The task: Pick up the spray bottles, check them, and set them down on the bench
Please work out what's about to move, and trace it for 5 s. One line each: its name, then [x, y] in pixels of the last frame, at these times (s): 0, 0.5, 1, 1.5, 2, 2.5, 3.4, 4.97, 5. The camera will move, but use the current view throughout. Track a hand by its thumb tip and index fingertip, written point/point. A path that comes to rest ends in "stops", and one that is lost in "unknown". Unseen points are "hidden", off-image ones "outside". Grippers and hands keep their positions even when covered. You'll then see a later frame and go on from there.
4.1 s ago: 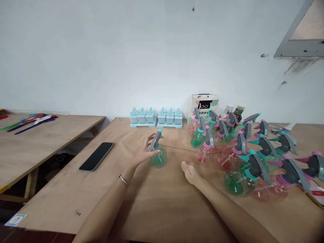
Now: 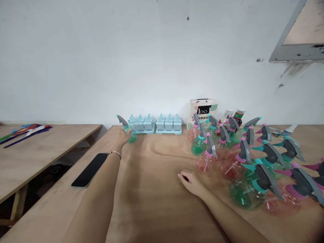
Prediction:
pink spray bottle: [207, 158] [207, 158] [198, 155] [169, 166] [174, 172] [167, 178] [168, 174] [112, 150] [112, 150]
green spray bottle: [199, 143] [199, 143] [199, 143] [201, 144] [198, 142] [191, 151] stops
right hand: [178, 173]/[186, 180] [178, 176]/[184, 184] [181, 183]/[183, 187] [194, 149]/[209, 143] [192, 149]/[205, 142] [186, 158]/[196, 147] stops

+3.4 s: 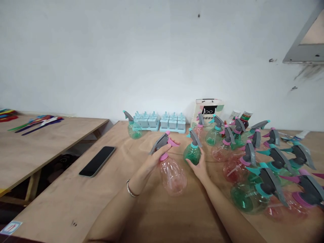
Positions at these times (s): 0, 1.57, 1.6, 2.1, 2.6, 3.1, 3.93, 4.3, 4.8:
pink spray bottle: [171, 169] [118, 144] [118, 144] [121, 137] stops
green spray bottle: [192, 151] [192, 151] [192, 151] [190, 151] [190, 152] [176, 163] [169, 169] [172, 168] [173, 172]
pink spray bottle: [198, 128] [198, 128] [198, 128] [198, 128] [198, 128] [198, 128] [196, 143] [194, 151] [194, 151]
left hand: [171, 143]/[173, 144] [124, 138]/[116, 139] [124, 138]/[115, 139] [127, 138]/[112, 136] unknown
right hand: [187, 158]/[198, 147] [187, 158]/[198, 146] [187, 158]/[198, 147] [186, 159]/[196, 147] [185, 160]/[194, 147] [198, 147]/[198, 144] [189, 150]/[200, 143] [188, 159]/[199, 149] [188, 160]/[198, 149]

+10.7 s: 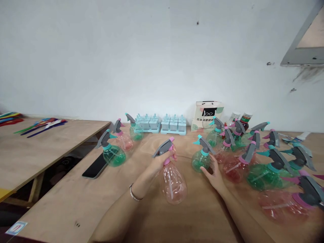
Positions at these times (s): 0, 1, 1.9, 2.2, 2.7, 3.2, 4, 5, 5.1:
pink spray bottle: [172, 175] [169, 171] [119, 181] [98, 179] [100, 168] stops
green spray bottle: [202, 157] hidden [202, 156] [202, 156] [202, 157] [200, 164] [190, 167] [184, 164] [184, 166]
pink spray bottle: [237, 165] [237, 165] [237, 165] [237, 165] [237, 165] [237, 165] [227, 165] [216, 165] [216, 165]
left hand: [177, 150]/[174, 151] [178, 148]/[177, 145] [129, 156]/[124, 155] [95, 158]/[87, 161] [106, 156]/[73, 160] [199, 165]/[182, 138] [185, 141]/[187, 145] [178, 138]/[179, 140] [183, 140]/[185, 140]

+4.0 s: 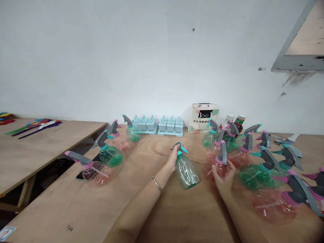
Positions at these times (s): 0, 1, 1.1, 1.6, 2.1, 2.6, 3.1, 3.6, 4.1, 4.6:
green spray bottle: [186, 168] [177, 163] [176, 165] [174, 166] [175, 166] [170, 162] [151, 144] [143, 132] [146, 130] [146, 130]
pink spray bottle: [221, 165] [211, 166] [211, 166] [211, 166] [211, 166] [211, 166] [211, 167] [208, 167] [198, 166] [180, 169]
left hand: [181, 143]/[183, 146] [173, 140]/[175, 142] [178, 142]/[180, 142] [186, 148]/[187, 148] [178, 141]/[178, 149] [178, 142]/[178, 147] [155, 137]/[145, 131] [150, 135]/[138, 134] [175, 150]/[172, 139] [189, 159]/[182, 146]
right hand: [213, 165]/[226, 160] [209, 168]/[217, 160] [209, 168]/[217, 160] [209, 168]/[216, 161] [209, 168]/[215, 162] [209, 168]/[215, 162] [209, 168]/[215, 162] [207, 169]/[210, 159] [201, 171]/[202, 159] [199, 157]/[194, 154]

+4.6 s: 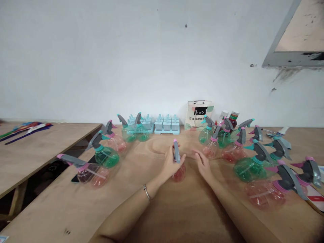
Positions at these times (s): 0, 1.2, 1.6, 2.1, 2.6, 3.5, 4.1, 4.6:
pink spray bottle: [178, 166] [170, 158] [173, 160] [175, 162] [176, 164] [174, 167] [137, 145] [130, 140]
green spray bottle: [206, 133] [194, 145] [196, 147] [194, 148] [192, 150] [192, 152] [189, 151] [188, 150]
left hand: [186, 155]/[179, 143] [170, 135]/[171, 138] [173, 136]/[173, 140] [175, 139]/[175, 145] [178, 139]/[178, 146] [185, 145]/[183, 151] [140, 131]/[138, 131] [137, 136]/[123, 131]
right hand: [195, 154]/[191, 151] [190, 151]/[201, 143] [192, 153]/[202, 147] [191, 155]/[200, 147] [189, 157]/[198, 147] [188, 158]/[196, 147] stops

